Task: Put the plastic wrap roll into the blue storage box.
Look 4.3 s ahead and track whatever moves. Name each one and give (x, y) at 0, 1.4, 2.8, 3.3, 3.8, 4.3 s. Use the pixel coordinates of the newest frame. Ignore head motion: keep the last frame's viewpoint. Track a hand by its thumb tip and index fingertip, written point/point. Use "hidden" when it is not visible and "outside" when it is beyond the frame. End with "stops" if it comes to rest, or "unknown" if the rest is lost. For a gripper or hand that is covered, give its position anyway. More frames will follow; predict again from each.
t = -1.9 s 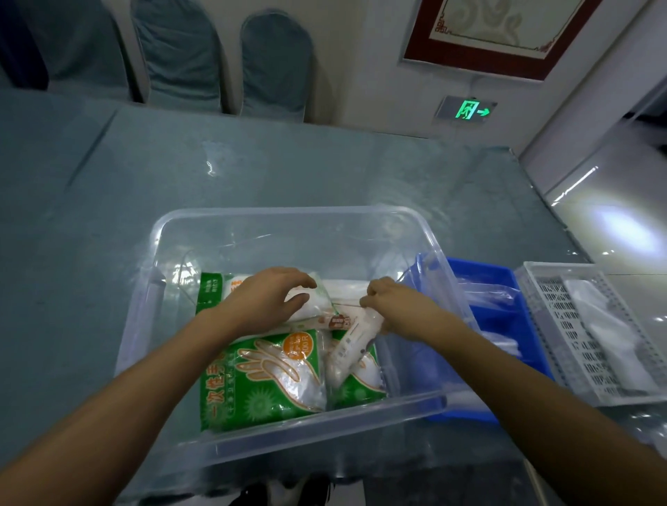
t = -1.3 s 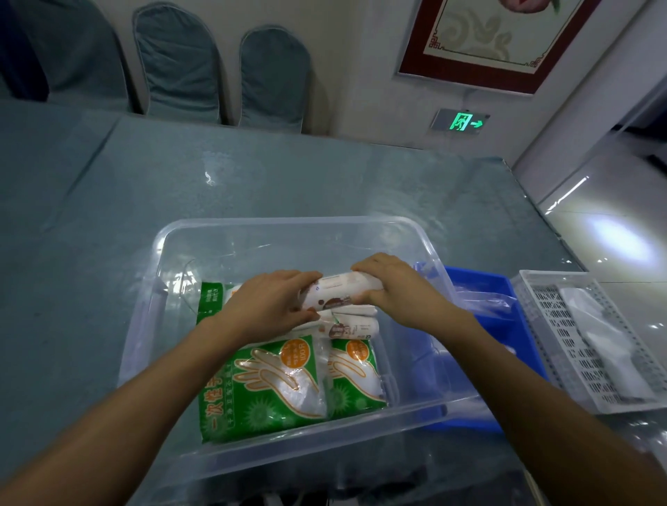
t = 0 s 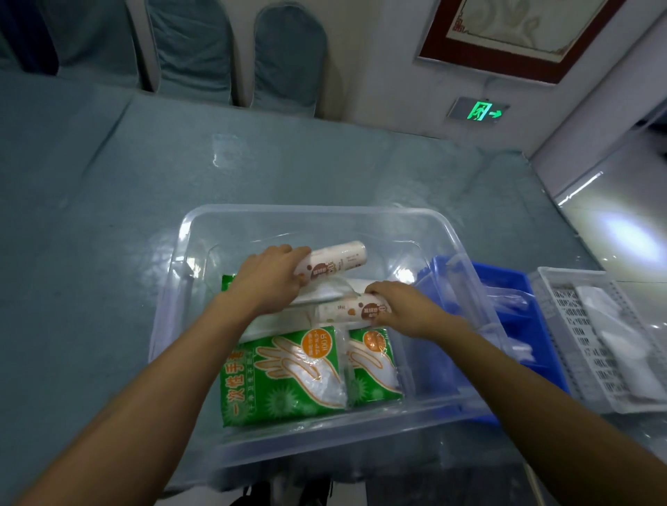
printed plastic wrap roll: (328, 261) (597, 344) (503, 377) (510, 378) stops
printed plastic wrap roll: (351, 309) outside (548, 384) (553, 384) (552, 387) (483, 392)
plain white plastic roll: (480, 400) (480, 400) (480, 400) (480, 400) (469, 366) (474, 329)
left hand: (308, 274)/(310, 249) (579, 350)/(574, 325) (507, 413)/(496, 394) (498, 404)/(503, 378) (504, 384)/(502, 364) (505, 353)/(500, 328)
right hand: (371, 324)/(368, 300) outside (591, 414)/(584, 376) (598, 416)/(593, 379) (601, 422)/(597, 383) (535, 412)/(521, 381)

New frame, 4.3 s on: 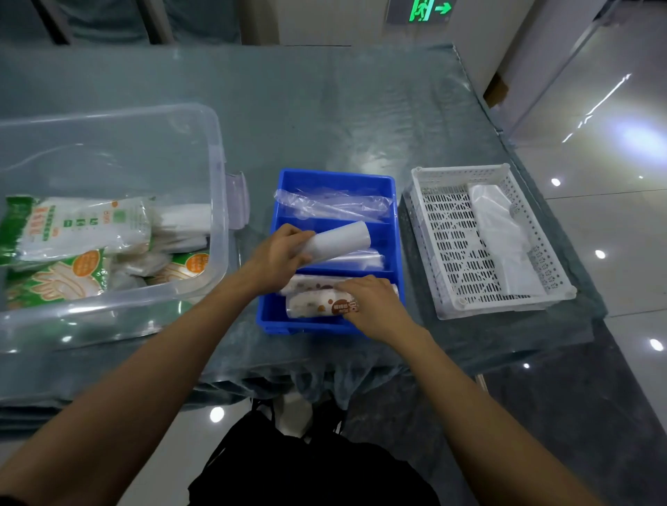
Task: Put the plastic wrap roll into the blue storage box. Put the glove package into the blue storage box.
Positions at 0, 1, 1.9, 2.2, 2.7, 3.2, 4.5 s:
printed plastic wrap roll: (326, 304) (321, 317) stops
plain white plastic roll: (330, 243) (338, 292) (308, 297) stops
green glove package: (75, 230) (75, 230) (75, 230) (75, 230) (75, 223) (95, 231) outside
left hand: (309, 256)/(311, 231) (320, 299)/(327, 278) (145, 196)/(162, 178) (3, 228)/(21, 211) outside/(11, 196) (29, 234)/(42, 228) outside
right hand: (343, 312)/(334, 284) (359, 307)/(356, 281) (243, 212)/(248, 182) (93, 216)/(95, 189) (91, 208)/(89, 192) (104, 209)/(106, 197) (24, 211)/(17, 189)

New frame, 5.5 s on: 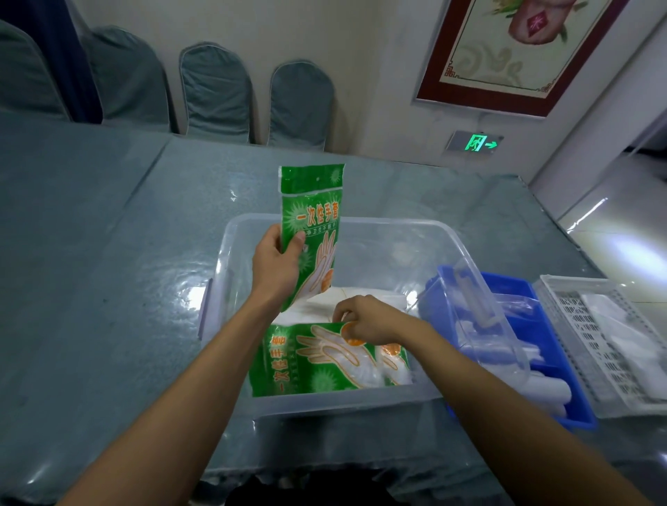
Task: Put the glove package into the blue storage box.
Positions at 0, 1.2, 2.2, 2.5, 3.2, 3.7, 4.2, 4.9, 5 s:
green glove package: (311, 232) (295, 239) (523, 212) (597, 253) (585, 263) (555, 259) (545, 253) (528, 244) (523, 237)
green glove package: (318, 360) (338, 227) (531, 219) (603, 259) (581, 267) (550, 262) (542, 256) (528, 247) (524, 239)
left hand: (298, 230)/(302, 229) (286, 229)/(292, 221) (542, 228)/(528, 210) (613, 266)/(602, 256) (529, 293)/(515, 278) (485, 310)/(489, 288) (480, 311)/(476, 298) (482, 308)/(481, 311) (484, 307)/(485, 309)
right hand: (348, 333)/(336, 324) (391, 251)/(393, 227) (564, 244)/(571, 226) (648, 280)/(653, 267) (610, 283)/(618, 267) (578, 274)/(583, 260) (570, 266)/(573, 255) (559, 257)/(560, 244) (556, 252)/(558, 238)

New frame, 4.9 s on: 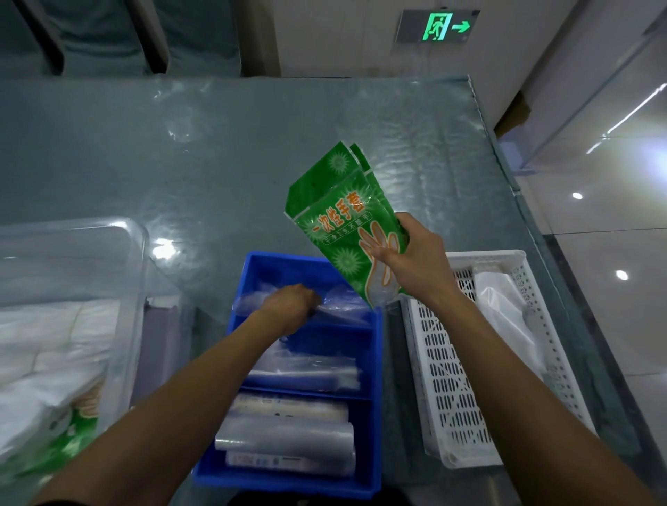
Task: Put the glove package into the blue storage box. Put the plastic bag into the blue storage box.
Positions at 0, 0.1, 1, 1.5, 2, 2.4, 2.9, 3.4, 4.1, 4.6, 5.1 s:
green glove package: (354, 221) (344, 211) (294, 263) (318, 254) (317, 263) stops
green glove package: (348, 227) (338, 217) (287, 275) (307, 268) (307, 279) stops
left hand: (306, 309)/(308, 312) (307, 309)/(313, 309) (296, 315)/(316, 307) (298, 305)/(310, 306) (288, 305)/(296, 299) (280, 301)/(288, 299) (285, 303)/(289, 295) (242, 277)/(245, 261) outside outside outside
right hand: (371, 250)/(380, 226) (363, 243)/(374, 218) (325, 280)/(316, 259) (334, 304)/(328, 292) (363, 313)/(343, 298) (360, 316)/(350, 309) (347, 308)/(340, 302) (296, 273)/(288, 257) outside outside/(1, 370) (44, 409)/(57, 380)

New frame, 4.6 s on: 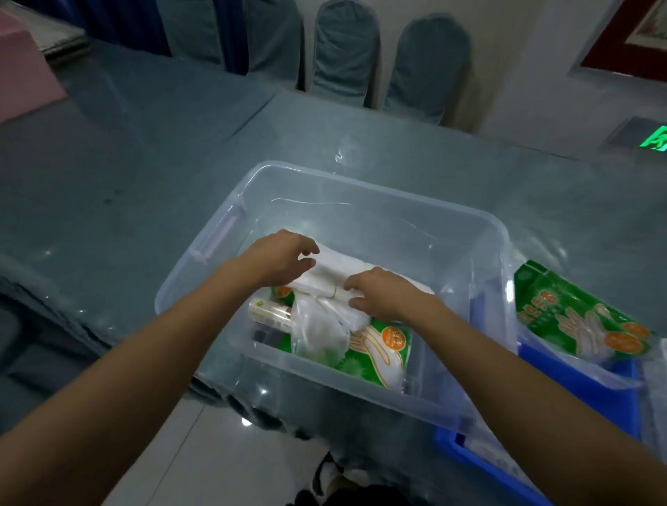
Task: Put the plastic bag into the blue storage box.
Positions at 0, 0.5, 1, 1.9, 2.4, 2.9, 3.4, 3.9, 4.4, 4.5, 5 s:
folded white plastic bag bundle: (328, 290) (328, 290) (333, 287) (352, 252) (330, 238) (331, 240) (335, 239) (344, 244) (337, 263) (334, 267) (335, 259)
clear crumpled plastic bag: (321, 329) (321, 329) (321, 329) (321, 329) (316, 328) (318, 327) (327, 294) (334, 277) (338, 275) (334, 277) (337, 267)
left hand: (314, 259)/(317, 251) (318, 259)/(322, 257) (323, 265)/(330, 263) (338, 257)/(329, 257) (319, 240)/(317, 242) (319, 242)/(314, 242) (319, 237)/(320, 241) (331, 246)/(323, 248) (334, 248)/(336, 260) (352, 246)/(345, 262) (344, 248)/(335, 253)
right hand: (351, 300)/(344, 286) (347, 327)/(347, 311) (365, 297)/(349, 290) (396, 228)/(386, 218) (311, 332)/(318, 309) (312, 339)/(320, 308) (356, 301)/(344, 289) (387, 266)/(362, 250) (397, 233)/(374, 224) (398, 233)/(373, 227) (396, 228)/(408, 214)

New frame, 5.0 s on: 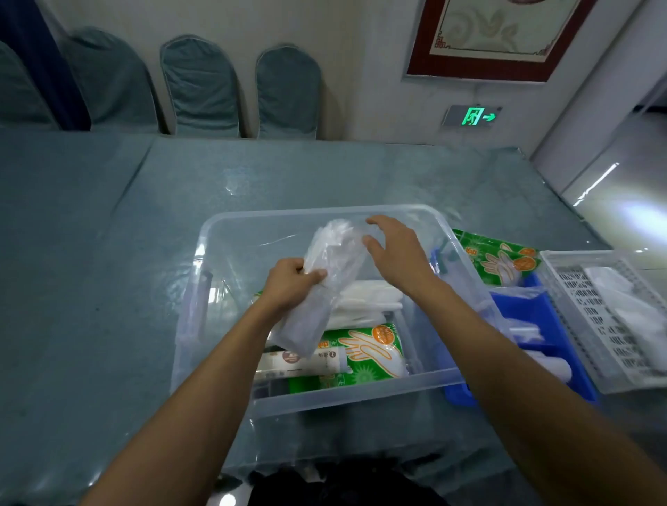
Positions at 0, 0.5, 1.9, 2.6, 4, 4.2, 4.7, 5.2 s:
folded white plastic bag bundle: (318, 286) (377, 232) (590, 303) (532, 277) (491, 294) (484, 306) stops
clear crumpled plastic bag: (316, 292) (377, 227) (577, 295) (520, 272) (481, 294) (476, 307) stops
left hand: (324, 272)/(316, 280) (374, 230)/(373, 232) (538, 328)/(523, 318) (487, 323)/(468, 306) (491, 331)/(491, 337) (490, 332)/(494, 338) (483, 323)/(476, 322) (486, 329)/(479, 324)
right hand: (366, 238)/(369, 224) (389, 236)/(392, 224) (610, 315)/(615, 313) (550, 282)/(548, 275) (506, 295)/(502, 290) (499, 306)/(492, 300) (503, 311)/(492, 298) (507, 315)/(494, 299)

